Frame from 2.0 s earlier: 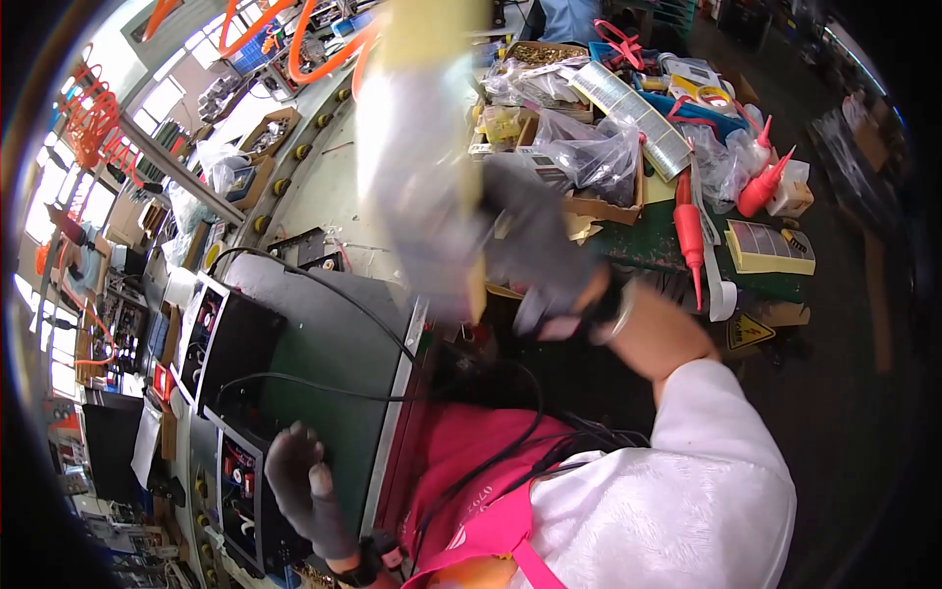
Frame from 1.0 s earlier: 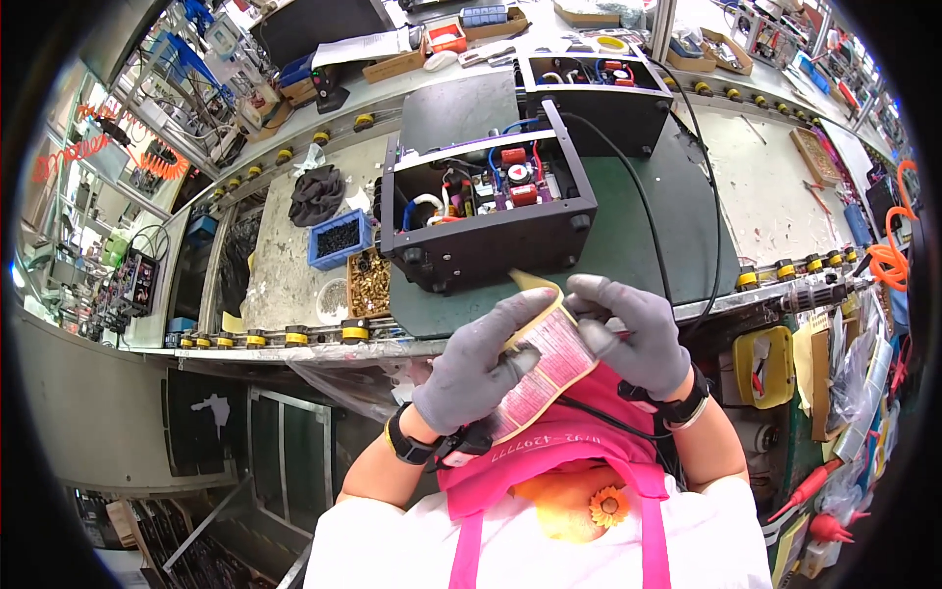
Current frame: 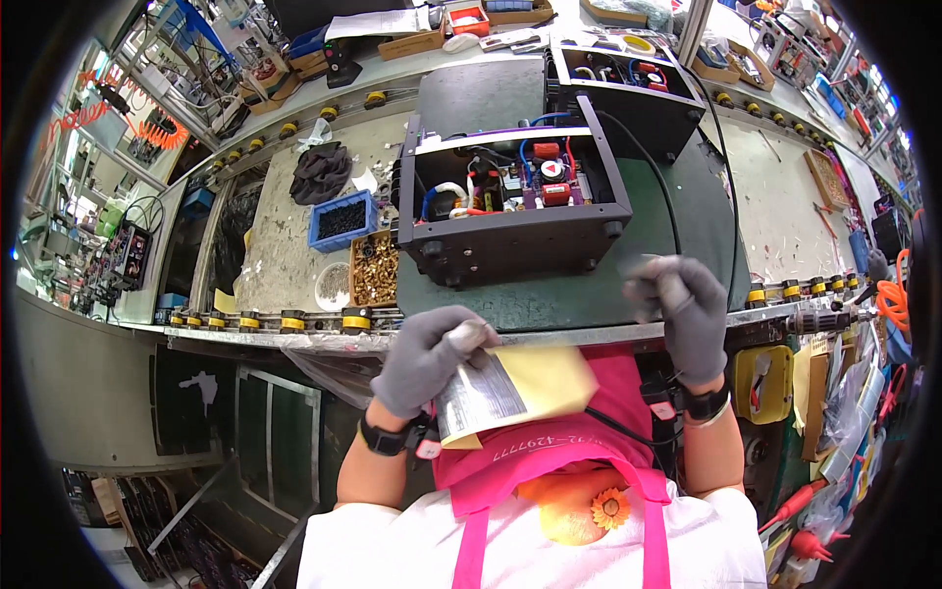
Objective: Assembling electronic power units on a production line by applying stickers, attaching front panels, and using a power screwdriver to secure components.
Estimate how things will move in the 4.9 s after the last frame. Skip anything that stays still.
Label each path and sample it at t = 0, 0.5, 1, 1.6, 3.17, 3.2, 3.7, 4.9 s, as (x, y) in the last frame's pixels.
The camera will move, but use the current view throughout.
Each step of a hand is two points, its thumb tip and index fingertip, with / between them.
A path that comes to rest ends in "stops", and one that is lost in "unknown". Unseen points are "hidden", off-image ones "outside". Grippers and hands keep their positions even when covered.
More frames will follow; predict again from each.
yellow label backing sheet: (515, 390) (517, 384) (497, 386) (488, 392) (538, 346) (542, 346) (535, 392) (564, 386)
small silver label: (642, 287) (553, 307) (552, 265) (549, 249) stops
small silver label: hidden hidden hidden hidden hidden hidden (592, 301) (654, 138)
left hand: (482, 328)/(492, 339) (538, 311)/(544, 317) (502, 313)/(504, 303) (502, 329)/(505, 312) (571, 361)/(558, 312) (574, 362)/(562, 309) (560, 309)/(571, 324) (551, 335)/(553, 326)
right hand: (662, 271)/(648, 266) (564, 306)/(549, 291) (557, 258)/(550, 253) (550, 279)/(555, 279) (579, 321)/(569, 300) (582, 317)/(572, 297) (611, 352)/(604, 334) (656, 139)/(653, 141)

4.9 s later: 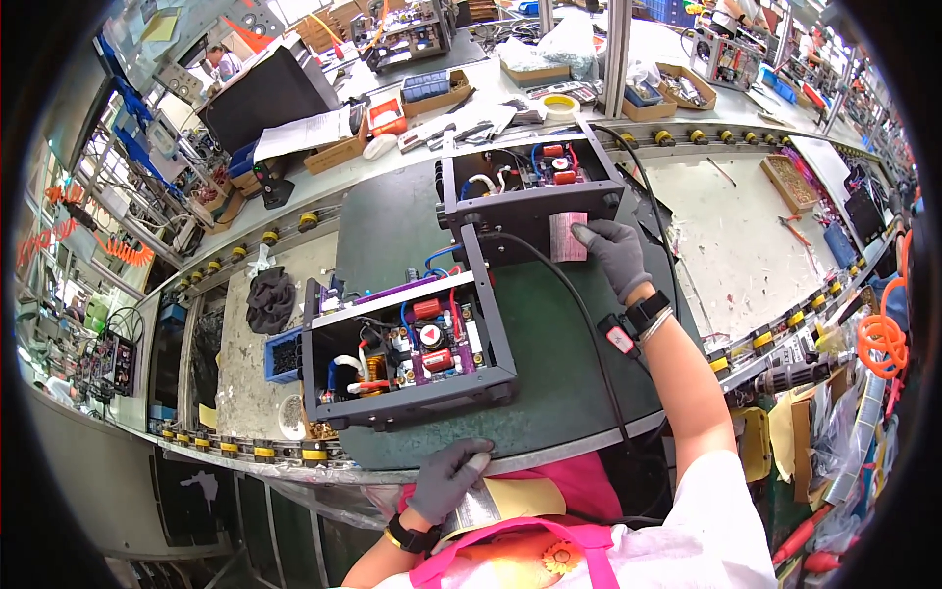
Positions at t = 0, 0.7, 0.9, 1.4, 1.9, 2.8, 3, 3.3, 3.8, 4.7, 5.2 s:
yellow label backing sheet: (503, 504) (506, 502) (503, 503) (502, 507) (500, 480) (598, 505) (596, 508) (629, 505) (638, 506) (642, 504) (649, 528)
small silver label: hidden hidden hidden hidden hidden hidden hidden (672, 472) (763, 454) (768, 465) (768, 465)
left hand: (483, 460)/(488, 449) (484, 461)/(489, 450) (485, 460)/(489, 449) (484, 459)/(489, 449) (525, 490)/(517, 460) (573, 527)/(574, 497) (583, 532)/(590, 499) (570, 523)/(579, 477) (566, 508)/(576, 455) (622, 511)/(623, 482) (607, 564)/(627, 488)
right hand: (577, 229)/(576, 229) (576, 219)/(580, 222) (583, 246)/(601, 250) (556, 262)/(555, 266) (551, 506)/(529, 484) (592, 522)/(597, 490) (605, 518)/(607, 492) (708, 478)/(699, 461) (752, 479)/(774, 448) (622, 521)/(634, 516) (651, 540)/(659, 530)

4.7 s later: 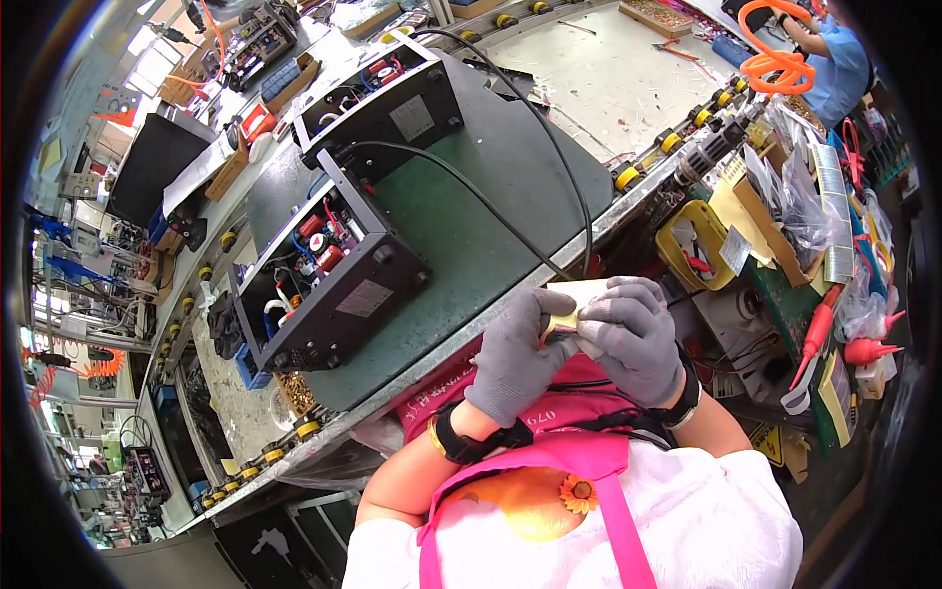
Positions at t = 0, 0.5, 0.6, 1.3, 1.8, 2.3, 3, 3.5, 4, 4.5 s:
yellow label backing sheet: (571, 306) (590, 329) (600, 338) (224, 384) (223, 429) (213, 432) stops
black power unit with purple circuit board: (327, 272) (327, 272) (327, 272) (327, 272) (327, 272) (327, 272) (323, 313) (381, 307) (385, 305) (400, 253)
black power unit with purple circuit board: (375, 107) (375, 107) (375, 107) (375, 107) (375, 107) (375, 107) (370, 114) (306, 209) (273, 221) (324, 200)
small silver label: hidden (595, 358) (673, 306) hidden hidden hidden hidden hidden (760, 310) (760, 310)
left hand: (579, 339)/(561, 306) (592, 402)/(573, 314) (582, 418)/(570, 334) (255, 443)/(249, 436) (222, 432)/(220, 450) (265, 323)/(245, 298) (313, 402)/(260, 389) (384, 408)/(336, 401) (358, 451)/(340, 407) (247, 267)/(259, 255)
right hand: (580, 346)/(584, 332) (614, 349)/(615, 333) (710, 296)/(715, 284) (754, 244)/(760, 209) (588, 189)/(591, 171) (442, 54)/(444, 26) (456, 79)/(450, 55) (427, 174)/(409, 170) (573, 310)/(593, 246) (486, 199)/(463, 185)

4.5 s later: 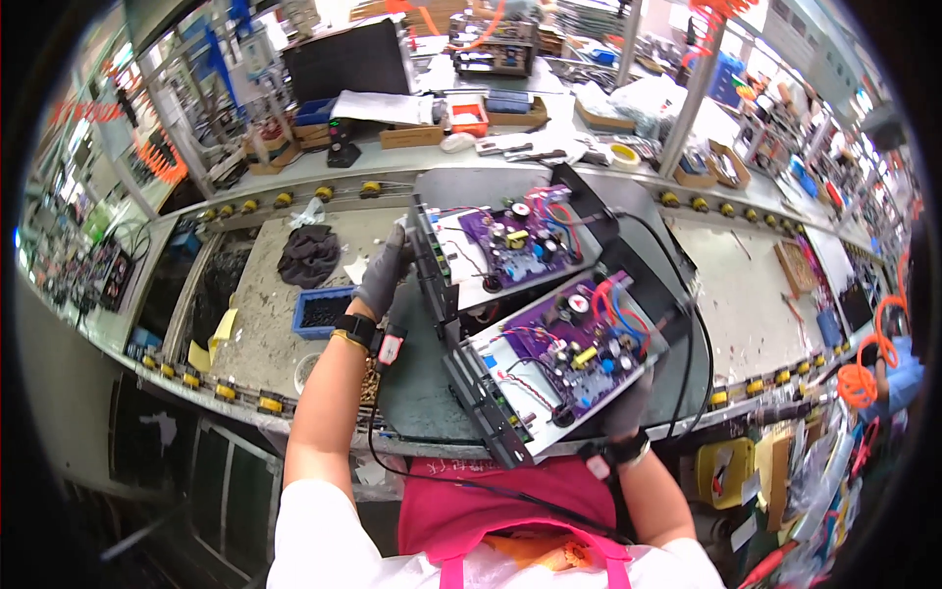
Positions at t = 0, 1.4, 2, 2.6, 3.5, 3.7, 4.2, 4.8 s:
black power unit with purple circuit board: (559, 353) (616, 277) stops
black power unit with purple circuit board: (503, 247) (482, 276) (498, 263) (496, 264) (489, 275) stops
left hand: (397, 239)/(410, 237) (480, 379)/(437, 342) (540, 367)/(556, 353) (536, 349)/(556, 346) (474, 348)/(490, 353) (478, 347)/(496, 354) (515, 388)/(520, 374) (610, 434)/(617, 433)
right hand: (641, 359)/(630, 335) (606, 369)/(632, 325) (669, 333)/(703, 302) (663, 344)/(658, 308) (767, 430)/(778, 415) (799, 450)/(812, 439) (796, 460)/(800, 452) (643, 459)/(645, 432)

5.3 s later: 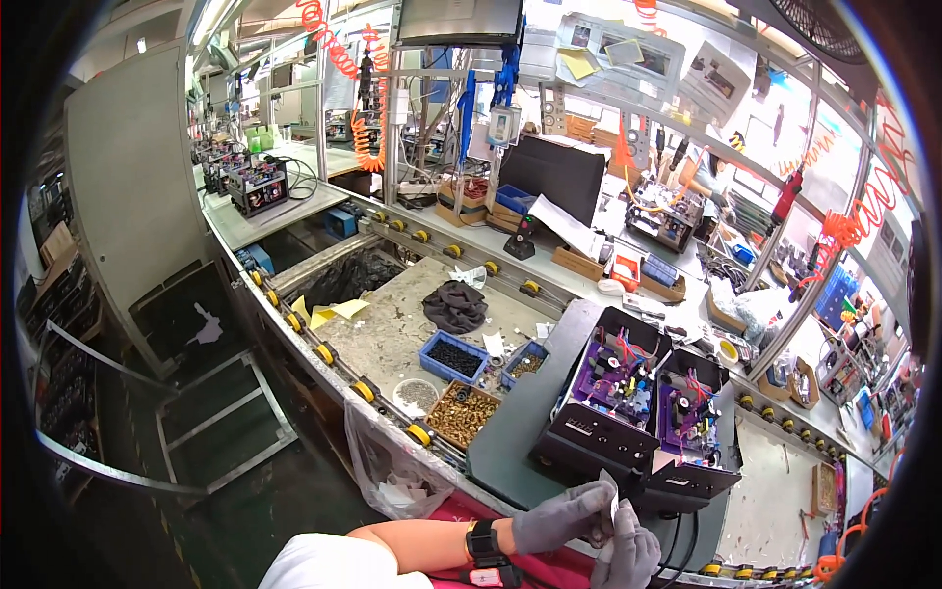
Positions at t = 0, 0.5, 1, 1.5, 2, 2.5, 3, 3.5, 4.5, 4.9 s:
white ZX7-315 front panel sticker: (609, 498) (606, 495) (602, 491) (641, 513) (612, 501) (600, 448) (603, 440) (603, 440) (605, 434) (606, 433)
white backing paper with holes: hidden hidden hidden (493, 459) (468, 502) (531, 469) (528, 464) (529, 464) (503, 459) (496, 457)
left hand: (605, 497)/(613, 509) (599, 502)/(610, 506) (594, 509)/(602, 510) (472, 430)/(483, 425) (555, 539)/(561, 526) (550, 435)/(531, 442) (553, 426)/(555, 422) (556, 425)/(540, 433) (561, 421)/(547, 394) (533, 427)/(541, 394)
right hand: (614, 539)/(628, 506) (605, 539)/(623, 505) (607, 536)/(615, 509) (684, 531)/(678, 525) (594, 544)/(600, 526) (629, 478)/(620, 474) (634, 470)/(624, 468) (637, 469)/(626, 468) (625, 456)/(628, 473) (655, 510)/(658, 524)

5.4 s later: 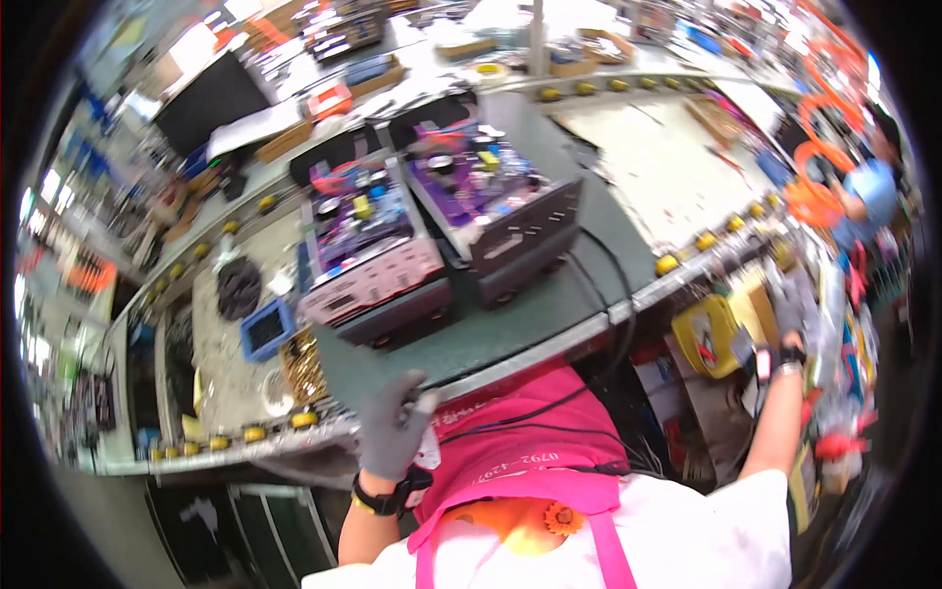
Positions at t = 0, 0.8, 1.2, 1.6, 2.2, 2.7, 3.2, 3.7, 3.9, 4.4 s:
white ZX7-315 front panel sticker: hidden (496, 323) (485, 323) (477, 319) (473, 331) (551, 274) (494, 327) (561, 361) (525, 293) (526, 262)
white backing paper with holes: (427, 446) (498, 447) (491, 445) (496, 442) (487, 436) (329, 342) (422, 416) (472, 443) (472, 398) (482, 361)
left hand: (431, 399)/(419, 376) (498, 330)/(519, 340) (483, 336)/(505, 345) (486, 338)/(505, 337) (482, 355)/(495, 354) (282, 389)/(292, 372) (561, 387)/(532, 360) (465, 389)/(481, 371) (466, 350)/(481, 334) (473, 299)/(472, 296)
right hand: (774, 286)/(779, 275) (540, 362)/(523, 330) (535, 370)/(519, 338) (534, 368)/(512, 336) (524, 368)/(511, 344) (625, 253)/(610, 247) (561, 350)/(551, 332) (585, 238)/(575, 209) (618, 247)/(593, 231) (584, 246)/(582, 249)

